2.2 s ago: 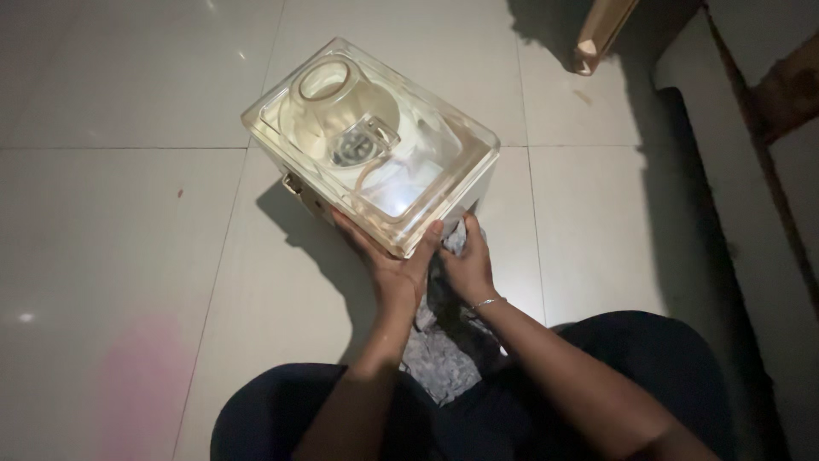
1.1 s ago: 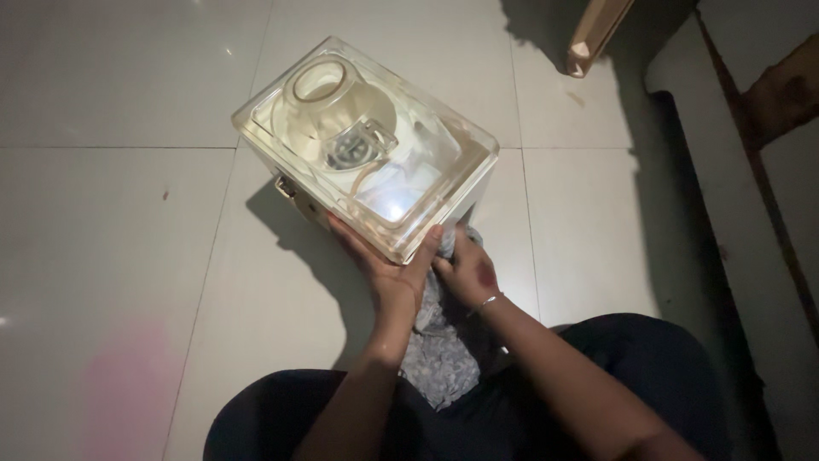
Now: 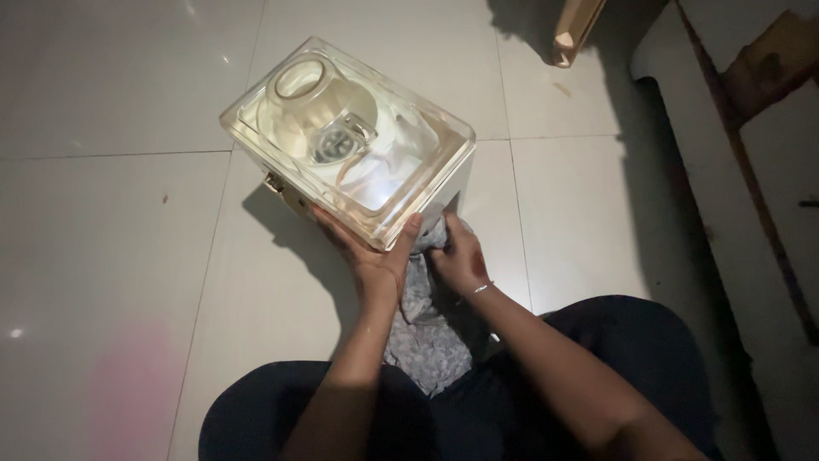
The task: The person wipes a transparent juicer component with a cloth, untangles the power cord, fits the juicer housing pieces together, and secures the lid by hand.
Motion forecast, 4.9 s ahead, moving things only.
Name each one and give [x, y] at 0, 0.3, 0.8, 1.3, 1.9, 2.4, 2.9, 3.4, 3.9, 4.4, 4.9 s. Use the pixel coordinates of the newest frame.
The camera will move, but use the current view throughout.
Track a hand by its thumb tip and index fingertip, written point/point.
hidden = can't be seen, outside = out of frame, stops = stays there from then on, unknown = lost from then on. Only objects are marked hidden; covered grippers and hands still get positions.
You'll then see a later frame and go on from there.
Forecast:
left hand: [417, 222]/[312, 211] [422, 225]/[316, 207] [419, 231]/[311, 213] [428, 227]/[314, 213] [387, 230]/[310, 209] [397, 216]/[316, 202] [385, 213]/[307, 202] [401, 221]/[323, 207] [388, 214]/[313, 200] [395, 224]/[316, 208] [383, 209]/[307, 193]
right hand: [431, 248]/[440, 208] [426, 249]/[440, 210] [485, 247]/[474, 228] [409, 305]/[411, 264] [408, 290]/[416, 264] [400, 273]/[402, 237] [401, 300]/[406, 241] [399, 279]/[398, 235] [400, 289]/[397, 242] [385, 278]/[397, 231] [439, 264]/[429, 255]

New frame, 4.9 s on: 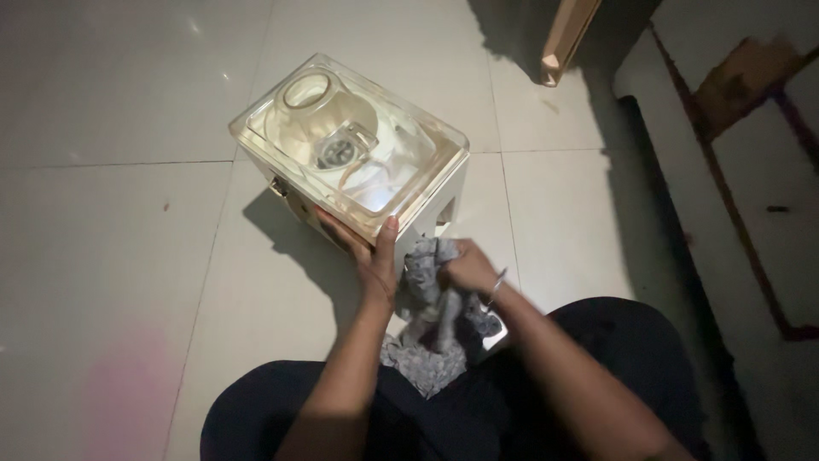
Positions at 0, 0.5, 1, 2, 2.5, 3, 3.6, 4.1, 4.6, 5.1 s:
right hand: [442, 274]/[433, 266] [428, 264]/[433, 218] [433, 243]/[434, 219] [428, 260]/[427, 237] [536, 179]/[513, 180] [447, 216]/[460, 185] [444, 226]/[452, 190] [437, 221]/[454, 195] [438, 215]/[461, 182] [446, 202]/[462, 176]

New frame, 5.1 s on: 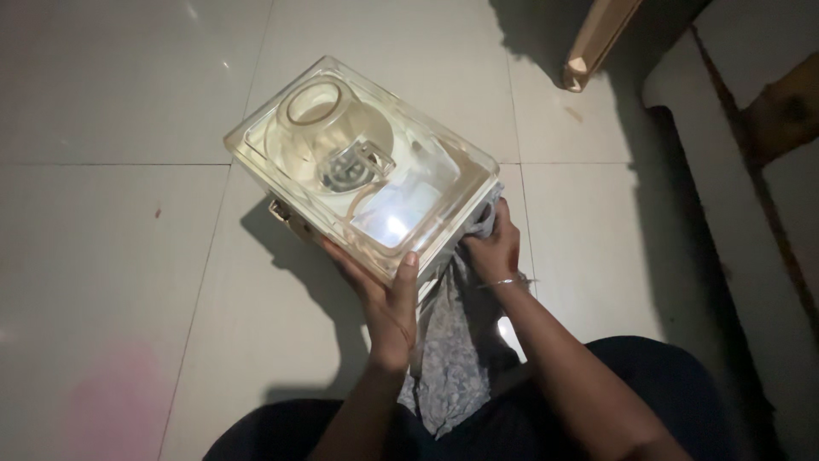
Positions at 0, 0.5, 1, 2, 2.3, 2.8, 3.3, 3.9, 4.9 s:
right hand: [461, 230]/[479, 202] [467, 240]/[489, 208] [463, 241]/[485, 214] [478, 226]/[475, 226] [438, 268]/[442, 258] [454, 283]/[451, 248] [465, 236]/[462, 211] [489, 212]/[478, 207] [509, 216]/[461, 211]

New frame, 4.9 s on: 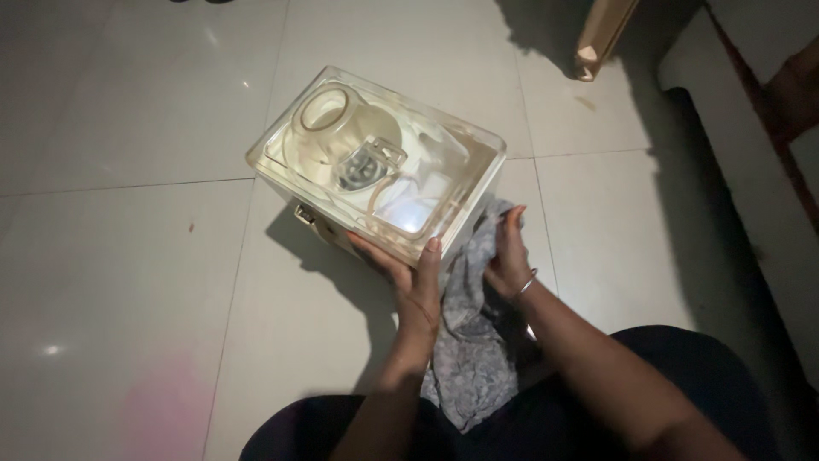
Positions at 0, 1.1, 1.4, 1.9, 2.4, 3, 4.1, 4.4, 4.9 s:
left hand: [436, 246]/[347, 237] [445, 248]/[346, 233] [394, 248]/[326, 248] [406, 248]/[331, 236] [406, 249]/[330, 235] [403, 249]/[329, 234] [376, 236]/[315, 224] stops
right hand: [520, 204]/[473, 203] [445, 268]/[465, 236] [425, 306]/[462, 269] [436, 308]/[442, 273] [420, 341]/[420, 305] [417, 341]/[404, 320] [441, 305]/[411, 301] [444, 316]/[411, 314] [411, 349]/[404, 309]

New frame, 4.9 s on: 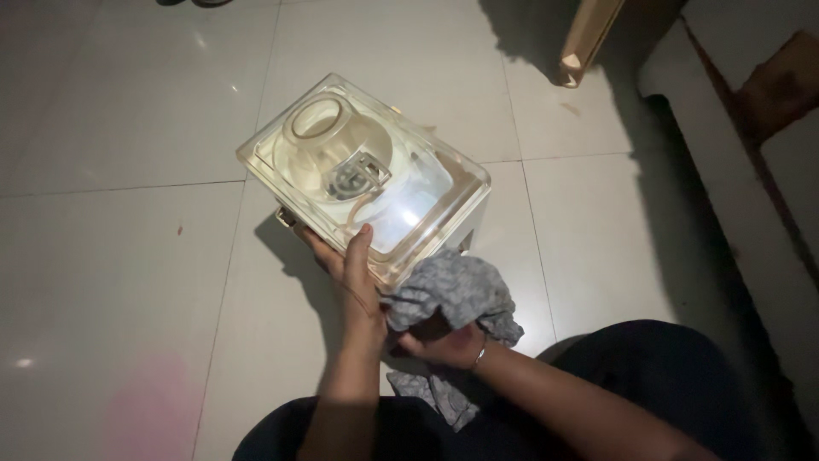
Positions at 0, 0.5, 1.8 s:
left hand: [365, 232]/[307, 220] [365, 234]/[308, 225] [379, 265]/[324, 250]
right hand: [404, 341]/[397, 301] [450, 260]/[469, 215] [473, 247]/[445, 252]

